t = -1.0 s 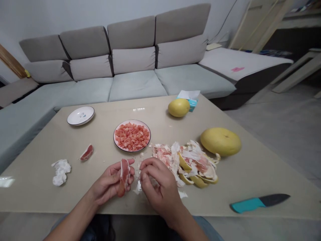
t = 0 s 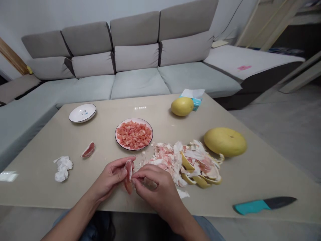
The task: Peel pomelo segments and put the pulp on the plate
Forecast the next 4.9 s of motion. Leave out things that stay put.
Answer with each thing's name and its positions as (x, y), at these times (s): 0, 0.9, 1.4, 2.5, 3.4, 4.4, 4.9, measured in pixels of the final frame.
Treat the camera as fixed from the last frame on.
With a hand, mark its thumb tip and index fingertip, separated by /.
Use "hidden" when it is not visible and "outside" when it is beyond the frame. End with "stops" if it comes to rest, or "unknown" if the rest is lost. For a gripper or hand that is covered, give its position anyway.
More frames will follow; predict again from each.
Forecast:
pink pomelo segment: (129, 176) (128, 178) (124, 176) (123, 172) (124, 174) (121, 165) (122, 165)
left hand: (129, 170)/(134, 158) (127, 172)/(134, 161) (127, 167)/(133, 157) (128, 167)/(129, 160) (125, 169)/(129, 166) (125, 163)/(124, 158) (127, 165)/(127, 157)
right hand: (135, 178)/(131, 181) (140, 178)/(137, 182) (141, 177)/(139, 180) (136, 169)/(134, 174) (153, 161)/(147, 162) (137, 171)/(131, 171) (134, 172)/(130, 172)

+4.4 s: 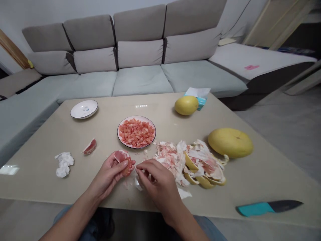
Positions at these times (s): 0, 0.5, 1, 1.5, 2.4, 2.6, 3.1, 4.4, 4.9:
left hand: (129, 161)/(127, 156) (131, 163)/(130, 156) (131, 165)/(131, 154) (131, 163)/(127, 149) (130, 164)/(127, 148) (128, 165)/(128, 149) (129, 163)/(129, 148) (125, 160)/(130, 156) (125, 160)/(131, 159)
right hand: (140, 170)/(135, 170) (137, 171)/(133, 171) (140, 171)/(137, 176) (139, 170)/(135, 171) (143, 171)/(140, 176) (143, 172)/(139, 175) (138, 170)/(136, 172) (144, 167)/(141, 169) (142, 166)/(145, 172)

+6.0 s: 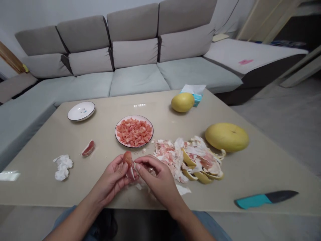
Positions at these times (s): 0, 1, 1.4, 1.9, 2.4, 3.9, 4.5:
left hand: (130, 163)/(133, 159) (132, 168)/(134, 167) (126, 163)/(130, 160) (125, 160)/(135, 163) (130, 166)/(136, 171) (130, 169)/(128, 148) (136, 176)/(135, 160)
right hand: (138, 165)/(134, 163) (138, 174)/(135, 176) (141, 166)/(139, 169) (143, 161)/(144, 165) (145, 160)/(147, 167) (139, 168)/(135, 169) (137, 172)/(136, 174)

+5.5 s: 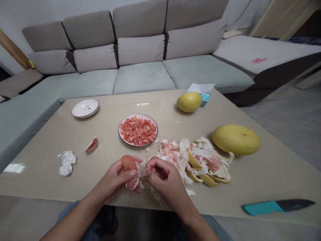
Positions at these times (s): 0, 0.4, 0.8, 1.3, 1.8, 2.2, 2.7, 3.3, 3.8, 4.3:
left hand: (137, 170)/(140, 160) (135, 168)/(137, 157) (137, 169)/(139, 158) (137, 171)/(138, 171) (137, 173)/(140, 171) (136, 169)/(138, 172) (136, 170)/(139, 174) (139, 173)/(138, 171) (141, 178)/(139, 173) (136, 175)/(138, 170)
right hand: (146, 172)/(148, 175) (139, 170)/(143, 168) (137, 171)/(140, 183) (141, 172)/(148, 186) (138, 175)/(140, 166) (140, 171)/(137, 170) (153, 161)/(149, 165) (149, 170)/(149, 169) (151, 168)/(146, 166) (139, 175)/(136, 167)

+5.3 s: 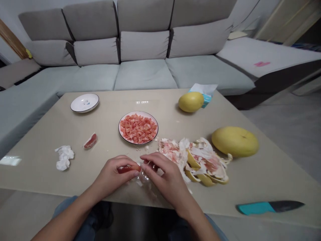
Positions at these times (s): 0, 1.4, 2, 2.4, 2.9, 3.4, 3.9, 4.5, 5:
pink pomelo segment: (128, 169) (116, 152) (117, 153) (118, 153) (122, 157) (123, 157) (122, 161) stops
chunk of pink pomelo pulp: (152, 165) (147, 134) hidden hidden hidden hidden hidden hidden hidden
left hand: (139, 172)/(140, 171) (124, 150)/(125, 149) (123, 151)/(125, 149) (124, 152)/(126, 150) (129, 158)/(131, 156) (130, 160)/(131, 154) (132, 164)/(132, 163) (130, 163)/(130, 160) (130, 161)/(130, 158)
right hand: (143, 165)/(140, 159) (146, 135)/(143, 128) (141, 164)/(141, 166) (144, 161)/(142, 164) (149, 139)/(147, 133) (133, 158)/(132, 153) (129, 160)/(132, 161) (140, 143)/(139, 142) (131, 160)/(126, 157)

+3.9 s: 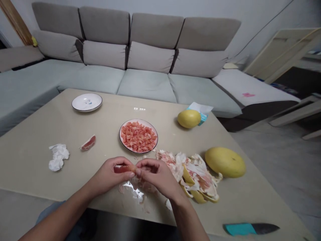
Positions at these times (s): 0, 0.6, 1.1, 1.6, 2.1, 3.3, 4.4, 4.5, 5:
left hand: (135, 173)/(134, 172) (134, 172)/(133, 169) (133, 170)/(132, 167) (132, 173)/(131, 171) (132, 172)/(130, 170) (131, 171)/(130, 170) (131, 171)/(131, 169) (131, 171)/(131, 169) (131, 167)/(130, 165)
right hand: (134, 170)/(135, 170) (144, 153)/(142, 151) (135, 169)/(130, 166) (138, 170)/(134, 173) (139, 171)/(136, 174) (141, 171)/(135, 174) (144, 171)/(138, 170) (142, 173)/(141, 178) (141, 176)/(141, 179)

